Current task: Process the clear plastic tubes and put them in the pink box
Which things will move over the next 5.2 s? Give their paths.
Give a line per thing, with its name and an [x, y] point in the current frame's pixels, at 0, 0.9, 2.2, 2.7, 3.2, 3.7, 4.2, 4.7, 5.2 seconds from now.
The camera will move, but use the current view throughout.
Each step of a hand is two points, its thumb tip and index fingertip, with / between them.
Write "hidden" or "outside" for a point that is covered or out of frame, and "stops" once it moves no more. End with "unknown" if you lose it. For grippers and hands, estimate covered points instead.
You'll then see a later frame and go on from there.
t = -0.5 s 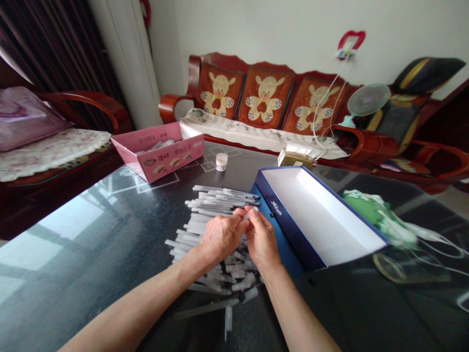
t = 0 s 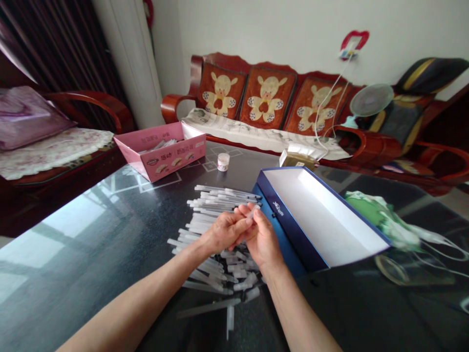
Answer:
clear plastic pen-like tube: [247, 217] [248, 213] [223, 200] hidden hidden hidden hidden hidden hidden
clear plastic pen-like tube: hidden hidden hidden hidden [220, 211] [237, 204] stops
left hand: [253, 218]/[246, 235] [250, 214]/[248, 231] [208, 199]/[209, 203] [200, 190]/[201, 192] [195, 183]/[198, 184] [239, 206]/[238, 204] [239, 206]/[236, 208] stops
right hand: [256, 210]/[250, 206] [268, 207]/[261, 206] [239, 226]/[233, 224] [237, 215]/[232, 216] [239, 212]/[234, 213] [245, 203]/[244, 204] [246, 203]/[244, 206] [246, 202]/[242, 209] [247, 202]/[243, 205]

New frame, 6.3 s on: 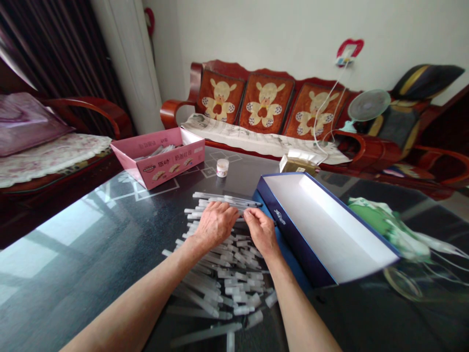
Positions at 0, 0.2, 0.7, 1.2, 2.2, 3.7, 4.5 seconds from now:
clear plastic pen-like tube: [240, 213] [240, 213] [240, 213] [241, 213] [239, 213] [232, 206] [240, 212]
left hand: [238, 214]/[234, 217] [239, 215]/[234, 217] [239, 215]/[234, 217] [239, 215]/[234, 217] [236, 214]/[236, 214] [213, 186]/[208, 185] [236, 216]/[233, 224]
right hand: [246, 213]/[242, 214] [246, 213]/[245, 209] [246, 212]/[243, 211] [250, 209]/[243, 215] [244, 213]/[241, 215] [248, 212]/[241, 208] [254, 208]/[252, 203]

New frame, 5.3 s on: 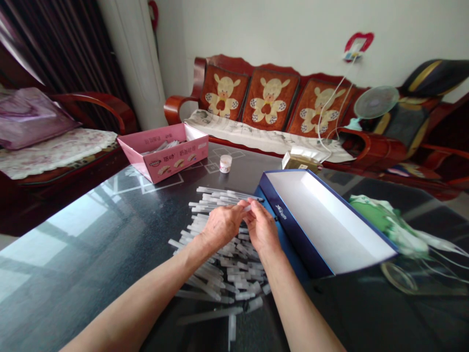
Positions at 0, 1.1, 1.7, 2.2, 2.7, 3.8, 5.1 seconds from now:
clear plastic pen-like tube: [245, 208] [234, 214] [232, 202] hidden hidden hidden hidden
left hand: [245, 213]/[244, 212] [225, 215]/[224, 219] [218, 195]/[220, 196] [238, 210]/[239, 206] [238, 210]/[237, 209] stops
right hand: [252, 200]/[249, 200] [254, 209]/[248, 210] [251, 216]/[248, 215] [246, 208]/[246, 206] [247, 207]/[244, 210] [246, 207]/[243, 208] [246, 207]/[244, 205]

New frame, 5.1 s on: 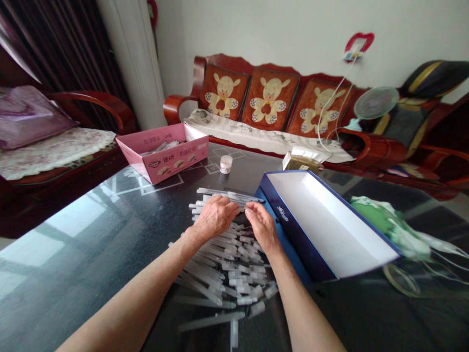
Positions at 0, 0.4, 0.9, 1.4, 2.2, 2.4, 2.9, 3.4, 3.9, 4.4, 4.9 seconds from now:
clear plastic pen-like tube: [240, 208] [240, 209] [240, 209] [222, 205] [199, 203] [199, 211] [221, 196] [245, 214] [250, 218] [255, 218] [254, 220]
left hand: [239, 210]/[235, 211] [238, 210]/[236, 210] [239, 211]/[235, 211] [235, 208]/[231, 210] [221, 207]/[220, 208] [222, 216]/[221, 217] [229, 199]/[231, 196] [236, 216]/[232, 214] [246, 224]/[244, 222] [253, 225]/[252, 220] [251, 223]/[249, 224]
right hand: [247, 209]/[246, 206] [246, 210]/[245, 206] [251, 206]/[245, 210] [245, 214]/[244, 213] [263, 214]/[260, 217] [253, 223]/[252, 214] [259, 224]/[253, 212] [272, 213]/[262, 215] [268, 216]/[262, 211] [268, 218]/[266, 215] [266, 219]/[264, 216]

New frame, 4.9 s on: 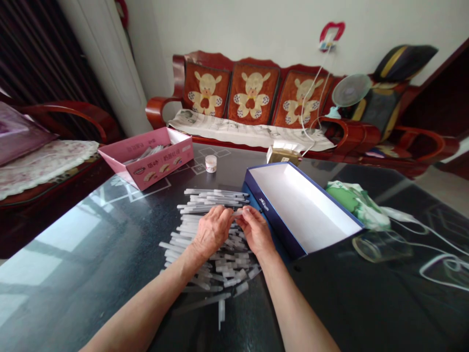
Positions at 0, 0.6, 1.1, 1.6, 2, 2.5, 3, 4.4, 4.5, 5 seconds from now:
clear plastic pen-like tube: [235, 213] [238, 213] [237, 215] [236, 212] [234, 220] [214, 206] [213, 203] hidden hidden hidden
left hand: [233, 216]/[232, 217] [238, 217]/[235, 220] [239, 216]/[234, 226] [233, 214]/[232, 216] [233, 217]/[235, 217] [211, 206]/[211, 206] [201, 203]/[200, 209] [227, 212]/[227, 208] [227, 212]/[225, 208] [227, 213]/[223, 213]
right hand: [245, 210]/[245, 208] [245, 207]/[244, 203] [245, 206]/[242, 205] [251, 203]/[242, 199] [239, 219]/[237, 230] [238, 218]/[233, 213] [231, 208]/[226, 206] [233, 207]/[232, 209] stops

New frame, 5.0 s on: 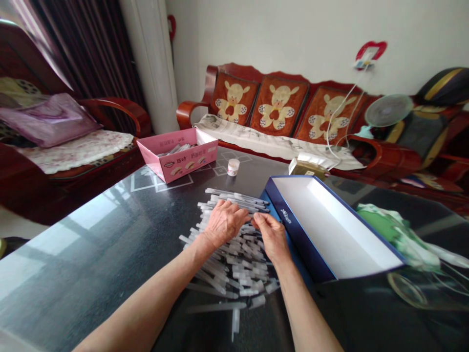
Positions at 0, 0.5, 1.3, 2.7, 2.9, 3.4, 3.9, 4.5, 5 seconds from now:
clear plastic pen-like tube: [249, 216] [245, 213] [248, 215] [232, 204] [238, 203] [248, 210] [251, 214] stops
left hand: [249, 218]/[243, 217] [244, 214]/[237, 218] [245, 219]/[246, 215] [221, 179]/[222, 179] [223, 183]/[223, 185] [246, 213]/[243, 209] [250, 216]/[242, 218] [251, 215]/[246, 218] [251, 214]/[248, 227]
right hand: [256, 215]/[252, 218] [252, 217]/[250, 212] [251, 218]/[249, 219] [258, 214]/[251, 210] [257, 212]/[249, 210] [259, 210]/[254, 210] [257, 212]/[255, 211] [262, 207]/[258, 206] [278, 206]/[271, 204]

